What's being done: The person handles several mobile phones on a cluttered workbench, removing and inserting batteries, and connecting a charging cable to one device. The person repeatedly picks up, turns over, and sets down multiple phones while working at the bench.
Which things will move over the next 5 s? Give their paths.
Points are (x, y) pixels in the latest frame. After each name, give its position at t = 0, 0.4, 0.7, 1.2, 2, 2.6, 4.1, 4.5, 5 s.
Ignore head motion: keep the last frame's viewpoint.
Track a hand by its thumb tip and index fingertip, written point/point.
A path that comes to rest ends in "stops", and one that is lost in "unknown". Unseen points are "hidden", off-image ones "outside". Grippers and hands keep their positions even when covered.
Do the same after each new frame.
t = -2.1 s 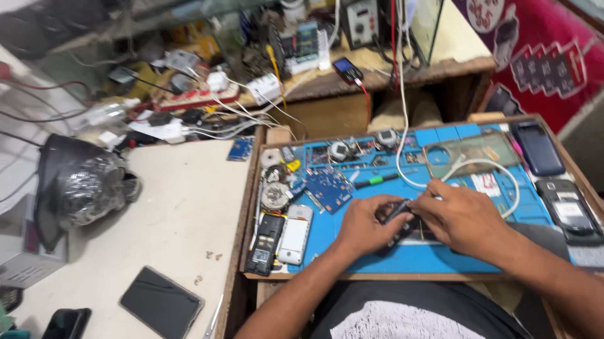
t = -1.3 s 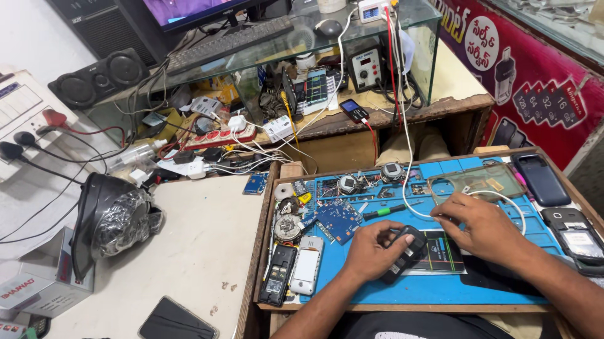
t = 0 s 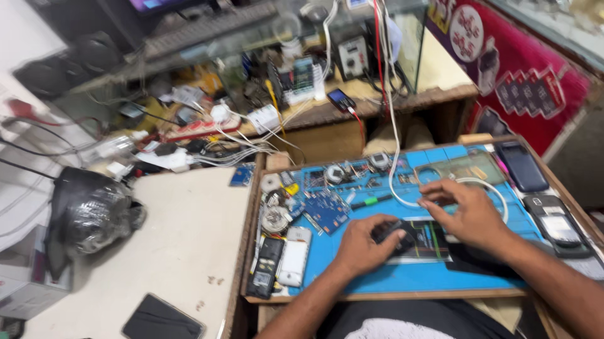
right hand: (425, 206)/(422, 193) (420, 218)/(418, 212) (415, 221)/(412, 215) (412, 221)/(411, 215) (411, 221)/(411, 214) (410, 234)/(408, 226) (405, 225)/(409, 223) (408, 223)/(405, 218) (411, 230)/(408, 222)

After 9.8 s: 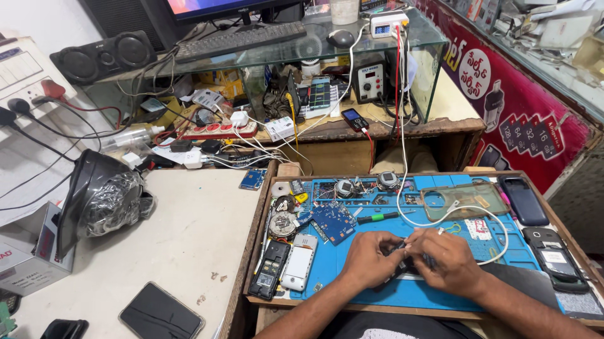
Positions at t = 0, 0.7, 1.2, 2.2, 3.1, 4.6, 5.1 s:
small black mobile phone: (396, 254) (398, 252) (403, 256) stops
left hand: (405, 252)/(403, 246) (408, 253)/(403, 248) (410, 257)/(405, 247) (415, 259)/(413, 246) (416, 258)/(415, 244) (415, 256)/(415, 243) (413, 260)/(410, 250)
right hand: (414, 258)/(414, 250) (415, 251)/(415, 247) (414, 244)/(415, 243) (420, 243)/(419, 238) (428, 240)/(425, 234) (427, 253)/(431, 248) (423, 264)/(426, 259)

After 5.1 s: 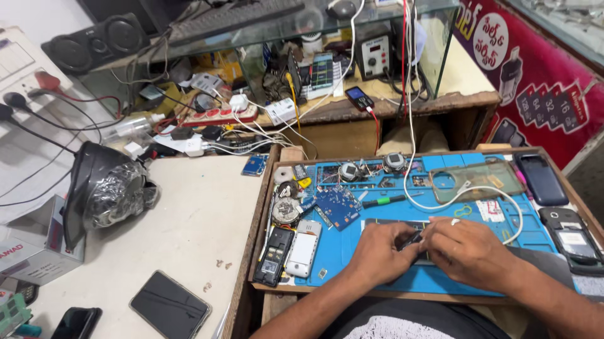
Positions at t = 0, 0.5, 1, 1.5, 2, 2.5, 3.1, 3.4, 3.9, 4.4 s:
left hand: (419, 247)/(416, 236) (419, 250)/(413, 238) (421, 253)/(414, 241) (422, 254)/(416, 246) (423, 259)/(417, 251) (428, 253)/(426, 242) (425, 253)/(423, 239) stops
right hand: (430, 250)/(432, 246) (428, 250)/(430, 246) (432, 252)/(433, 247) (430, 249)/(432, 244) (429, 251)/(431, 245) (435, 245)/(436, 240) (432, 242)/(433, 239) (432, 242)/(427, 237) stops

